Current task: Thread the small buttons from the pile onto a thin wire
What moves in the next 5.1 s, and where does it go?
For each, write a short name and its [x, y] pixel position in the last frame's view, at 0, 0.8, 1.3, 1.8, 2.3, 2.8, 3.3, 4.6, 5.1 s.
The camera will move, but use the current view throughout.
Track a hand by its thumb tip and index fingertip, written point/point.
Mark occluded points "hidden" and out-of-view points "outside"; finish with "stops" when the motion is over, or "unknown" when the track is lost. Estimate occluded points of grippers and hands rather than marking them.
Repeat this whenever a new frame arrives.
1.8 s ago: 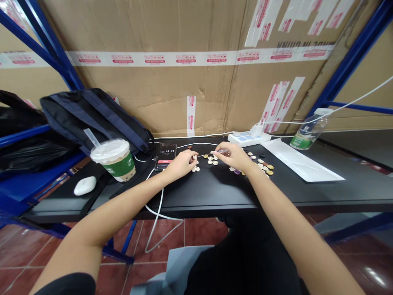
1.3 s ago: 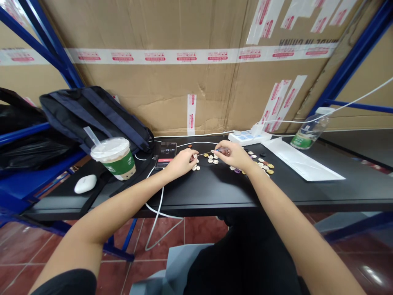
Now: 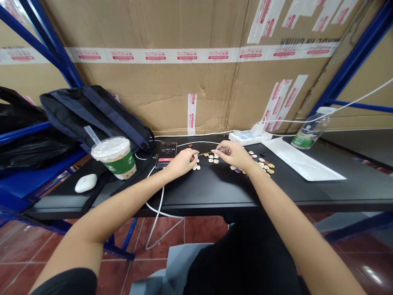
thin wire tool with purple handle: [211, 152] [211, 152] [211, 151] [211, 151] [211, 151] [211, 151] [212, 151] [218, 147] [218, 148]
right hand: [215, 152]/[217, 153] [215, 152]/[217, 153] [215, 152]/[217, 152] [215, 152]/[217, 153] [214, 152]/[217, 152] [215, 151]/[216, 151] [217, 151]/[218, 151] [221, 147]/[222, 148] [223, 149]/[224, 149]

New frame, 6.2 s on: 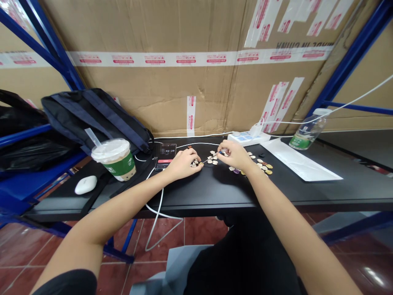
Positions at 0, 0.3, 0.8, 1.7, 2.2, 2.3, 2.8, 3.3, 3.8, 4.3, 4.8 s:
thin wire tool with purple handle: [214, 156] [215, 154] [216, 148] [216, 148] [217, 149] [217, 149] [217, 149] [214, 151] [212, 152] stops
small yellow button: [201, 163] [201, 165] [200, 165] [204, 170] [206, 172] [206, 172] [204, 166] [197, 157] stops
left hand: [203, 165]/[201, 164] [203, 167]/[202, 165] [201, 168]/[203, 166] [203, 173]/[212, 173] [201, 173]/[210, 174] [200, 174]/[210, 173] [205, 169]/[207, 169] [198, 161]/[202, 157] stops

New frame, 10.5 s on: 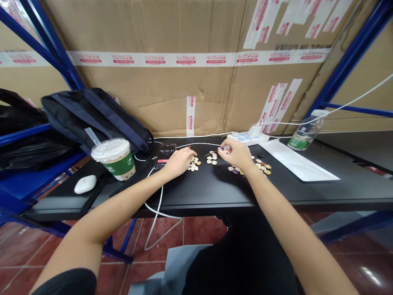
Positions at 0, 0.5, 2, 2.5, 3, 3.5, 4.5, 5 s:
small pale pink button: [209, 161] [209, 161] [204, 170] [203, 170] [201, 163] [197, 158] stops
left hand: [192, 156]/[198, 157] [194, 157]/[199, 159] [204, 171]/[205, 171] [203, 172]/[207, 172] [203, 166]/[206, 164] [199, 162]/[200, 159] stops

